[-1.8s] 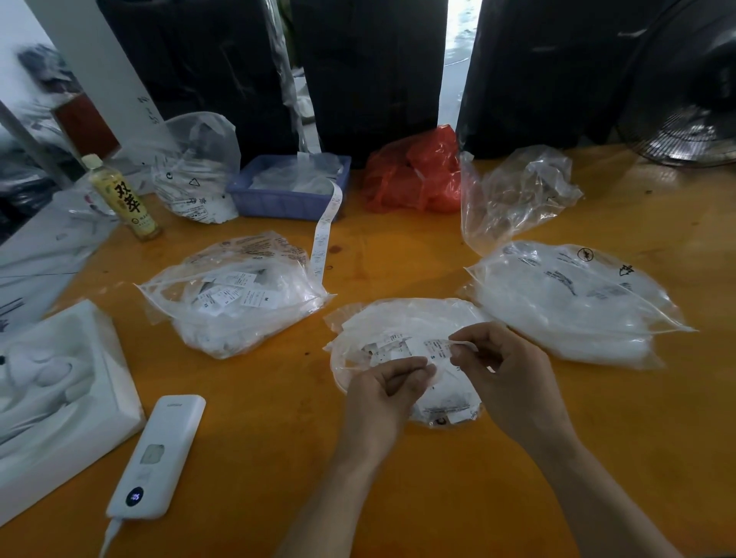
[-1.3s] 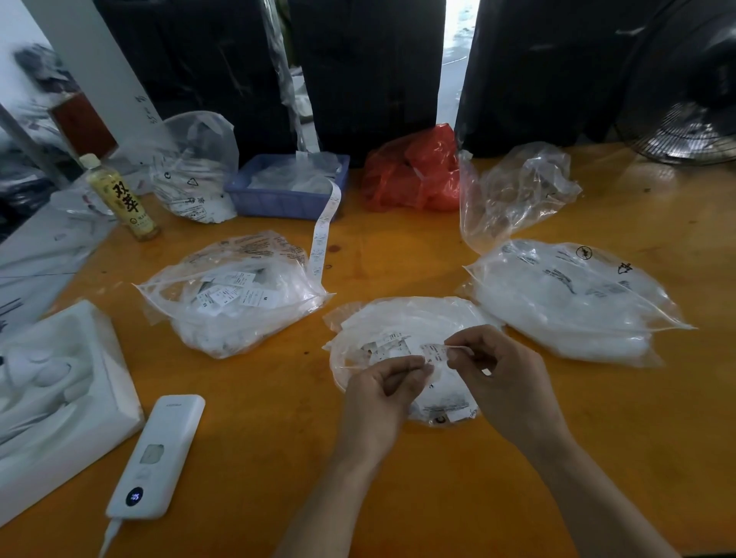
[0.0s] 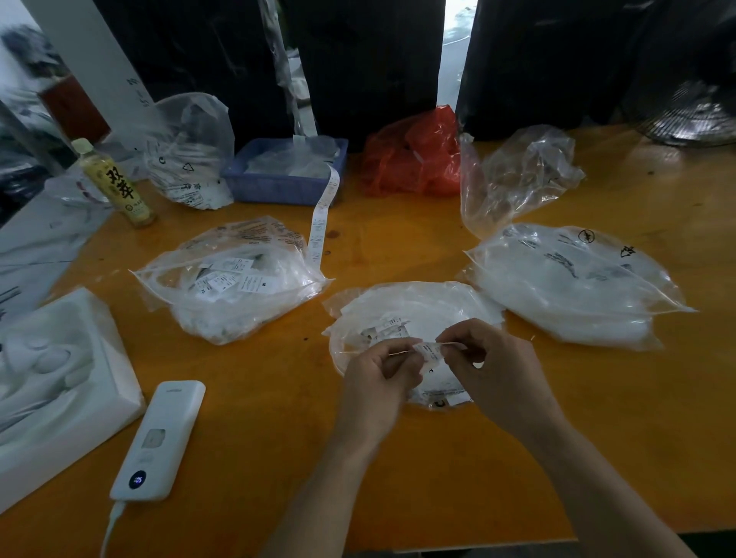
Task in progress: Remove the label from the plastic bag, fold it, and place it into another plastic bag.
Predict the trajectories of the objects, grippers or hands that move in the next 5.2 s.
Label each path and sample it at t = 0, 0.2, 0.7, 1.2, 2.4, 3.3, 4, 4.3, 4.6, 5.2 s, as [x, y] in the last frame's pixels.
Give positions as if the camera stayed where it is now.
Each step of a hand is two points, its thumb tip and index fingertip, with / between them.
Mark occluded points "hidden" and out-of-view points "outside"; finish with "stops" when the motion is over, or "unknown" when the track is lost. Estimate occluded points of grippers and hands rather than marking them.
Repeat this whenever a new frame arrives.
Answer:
white printed label: [429, 350] [430, 356] [411, 375] [411, 354] hidden hidden hidden hidden hidden hidden
small clear plastic pouch: [414, 359] [419, 367] [413, 375] [407, 358] hidden hidden hidden hidden hidden hidden
white printed label: hidden hidden hidden hidden hidden hidden [430, 355] [433, 335] [414, 350] [408, 373]
left hand: [418, 351]/[422, 336] [420, 350]/[421, 344] [415, 343]/[415, 336] [392, 353]/[390, 348] [399, 353]/[414, 357] [419, 365]/[420, 355] [417, 340]/[423, 339] [431, 335]/[441, 343] [413, 351]/[413, 350] [396, 367]/[412, 357]
right hand: [446, 349]/[438, 339] [442, 350]/[434, 345] [421, 359]/[418, 350] [430, 336]/[435, 345] [446, 347]/[442, 351] [442, 358]/[457, 348] [437, 326]/[436, 325] [432, 332]/[442, 369] [491, 296]/[497, 316] [576, 278]/[571, 287]

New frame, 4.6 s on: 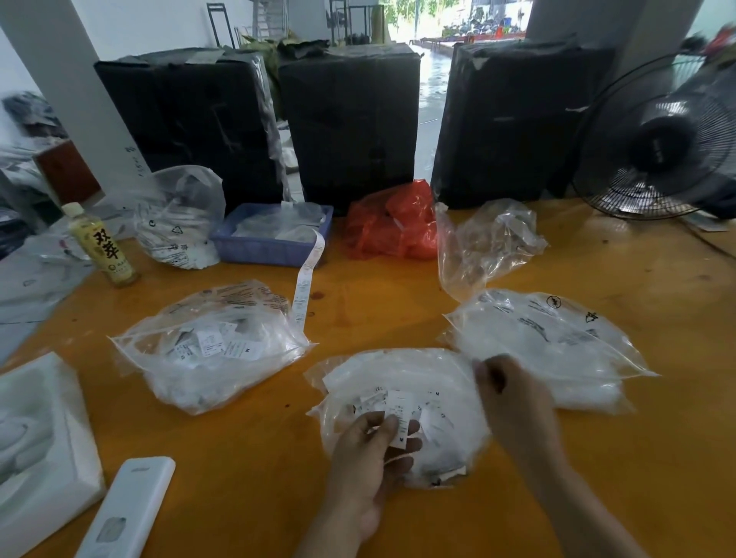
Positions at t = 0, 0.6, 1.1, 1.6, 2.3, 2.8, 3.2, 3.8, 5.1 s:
white printed label: [398, 419] [392, 444] [391, 443] [391, 444] [395, 439] [405, 445] [402, 444] [406, 429] [384, 408]
small clear plastic pouch: hidden hidden hidden hidden [453, 360] [413, 423] [405, 416] [406, 425] [391, 404]
left hand: [397, 420]/[397, 419] [380, 436]/[396, 426] [380, 440]/[395, 433] [381, 440]/[395, 433] [373, 411]/[404, 424] [400, 415]/[414, 418] [389, 416]/[407, 418] [389, 414]/[395, 413] [372, 405]/[377, 392]
right hand: [471, 363]/[477, 383] [548, 343]/[544, 352] [544, 350]/[538, 367] [546, 357]/[547, 366] [461, 371]/[446, 377] [413, 398]/[414, 420] [410, 413]/[418, 432] [413, 422]/[424, 428] [431, 390]/[423, 361]

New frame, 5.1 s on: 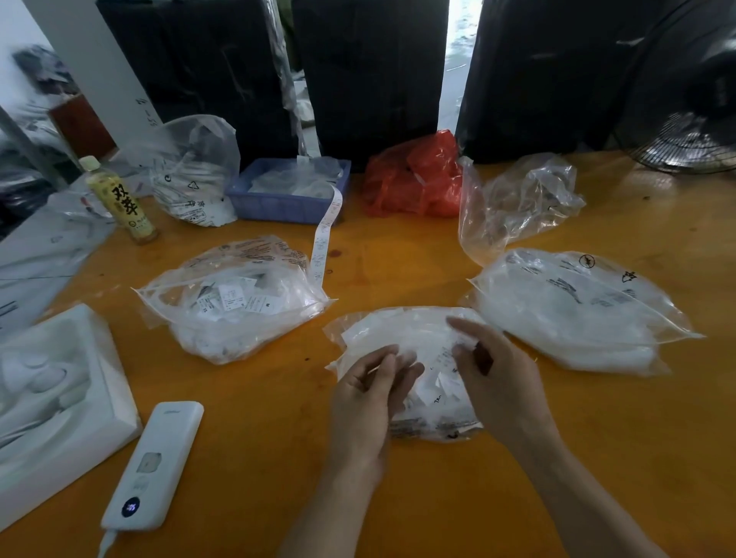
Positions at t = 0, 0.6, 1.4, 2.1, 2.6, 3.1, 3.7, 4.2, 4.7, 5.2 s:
white printed label: [405, 361] [445, 338] [437, 362] [414, 383] [376, 349] [231, 292] hidden hidden hidden hidden
small clear plastic pouch: [412, 358] [418, 365] [418, 379] [413, 383] [376, 351] [231, 292] hidden hidden hidden hidden
small clear plastic pouch: hidden hidden hidden hidden hidden hidden hidden hidden [576, 293] [432, 384]
left hand: [393, 358]/[398, 346] [406, 361]/[414, 351] [406, 360]/[421, 350] [400, 358]/[414, 354] [363, 342]/[364, 331] [239, 281]/[219, 281] [389, 344]/[401, 349] [419, 353]/[431, 351] [420, 357]/[436, 363] [413, 375]/[421, 374]
right hand: [454, 345]/[447, 316] [446, 335]/[447, 334] [448, 358]/[446, 353] [432, 354]/[427, 348] [430, 344]/[426, 334] [560, 298]/[556, 294] [577, 299]/[576, 315] [587, 306]/[578, 317] [582, 290]/[586, 299] [440, 374]/[440, 378]

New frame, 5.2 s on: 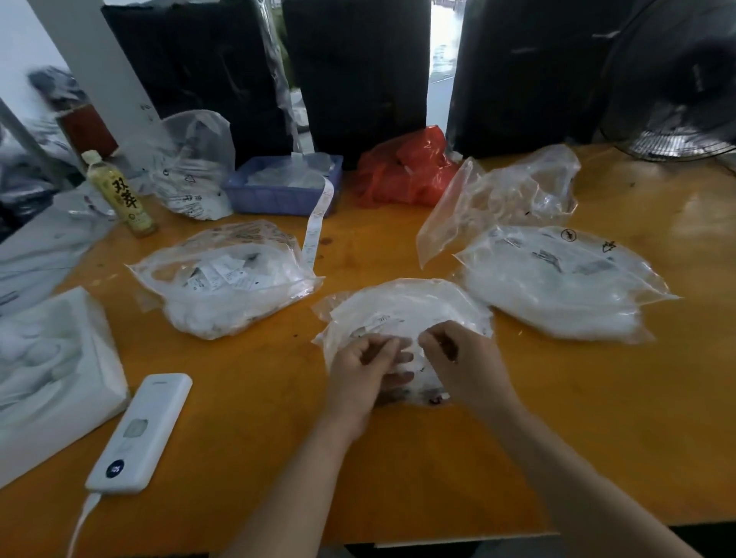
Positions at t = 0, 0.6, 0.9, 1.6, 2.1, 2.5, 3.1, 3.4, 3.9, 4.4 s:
white printed label: hidden hidden hidden hidden [438, 317] [442, 303] [429, 330] [422, 329] [413, 322] [408, 325]
small clear plastic pouch: [414, 347] [386, 342] [383, 331] [366, 327] [385, 337] [389, 338] [393, 341] [393, 339] [398, 339] [401, 338]
left hand: [395, 339]/[403, 339] [384, 331]/[386, 325] [386, 321]/[389, 316] [386, 327]/[389, 327] [380, 325]/[394, 326] [391, 332]/[392, 317] [394, 334]/[393, 326] [388, 330]/[397, 324] [392, 333]/[397, 323] [397, 330]/[400, 322]
right hand: [422, 337]/[422, 342] [418, 354]/[418, 335] [420, 321]/[417, 311] [423, 323]/[423, 319] [443, 313]/[443, 312] [448, 304]/[447, 298] [428, 328]/[429, 328] [424, 331]/[420, 318] [429, 321]/[421, 311] [421, 317]/[414, 312]

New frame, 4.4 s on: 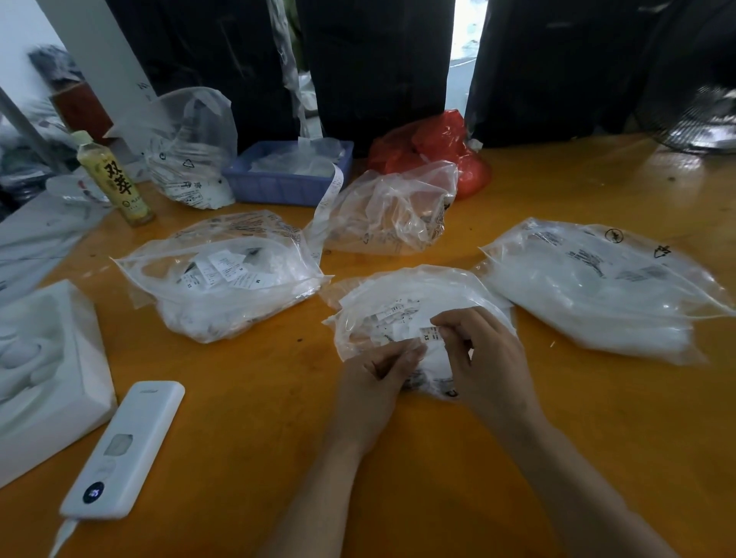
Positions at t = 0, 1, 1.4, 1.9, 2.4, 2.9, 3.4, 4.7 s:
white printed label: [431, 338] [431, 348] [427, 340] [410, 352] [254, 278] [221, 249] [226, 277] [226, 277]
small clear plastic pouch: [422, 353] [423, 360] [420, 358] [410, 355] [254, 278] [221, 249] [226, 277] [226, 277]
white printed label: hidden hidden hidden hidden hidden hidden [439, 334] [416, 355]
left hand: [416, 341]/[418, 330] [414, 345]/[417, 331] [411, 348]/[415, 336] [406, 341]/[409, 331] [246, 265]/[247, 263] [215, 262]/[196, 257] [447, 340]/[441, 337] [385, 326]/[428, 338]
right hand: [444, 327]/[436, 321] [441, 335]/[430, 330] [430, 336]/[433, 318] [417, 349]/[409, 342] [442, 344]/[436, 341] [429, 348]/[426, 338] [463, 327]/[459, 329] [453, 324]/[444, 353]

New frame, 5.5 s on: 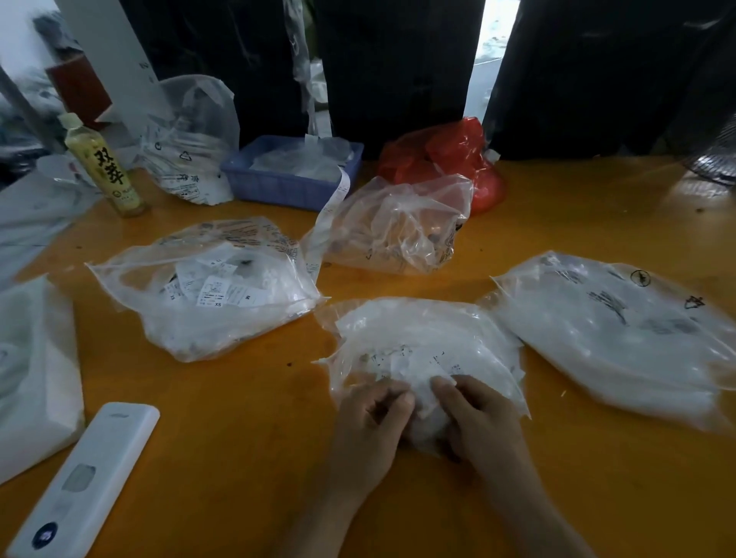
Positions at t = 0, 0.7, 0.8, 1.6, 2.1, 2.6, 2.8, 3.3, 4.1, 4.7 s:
white printed label: [423, 399] [444, 389] [444, 391] [453, 393] [462, 398] [417, 396] [416, 393] [421, 394] [415, 390] [409, 400]
small clear plastic pouch: [419, 397] [403, 378] [406, 377] [403, 384] [417, 394] [409, 406] [411, 407] [417, 410] [410, 404] [407, 415]
left hand: [411, 387]/[424, 400] [397, 373]/[407, 369] [398, 377]/[406, 371] [395, 375]/[404, 370] [410, 384]/[406, 375] [418, 395]/[416, 394] [421, 395]/[421, 393] [411, 386]/[414, 377] [400, 377]/[390, 363] [402, 385]/[402, 375]
right hand: [433, 379]/[427, 398] [451, 389]/[443, 402] [450, 391]/[442, 403] [457, 395]/[448, 400] [463, 397]/[454, 397] [424, 389]/[421, 362] [422, 389]/[426, 389] [428, 382]/[428, 382] [425, 378]/[426, 376] [419, 392]/[416, 384]

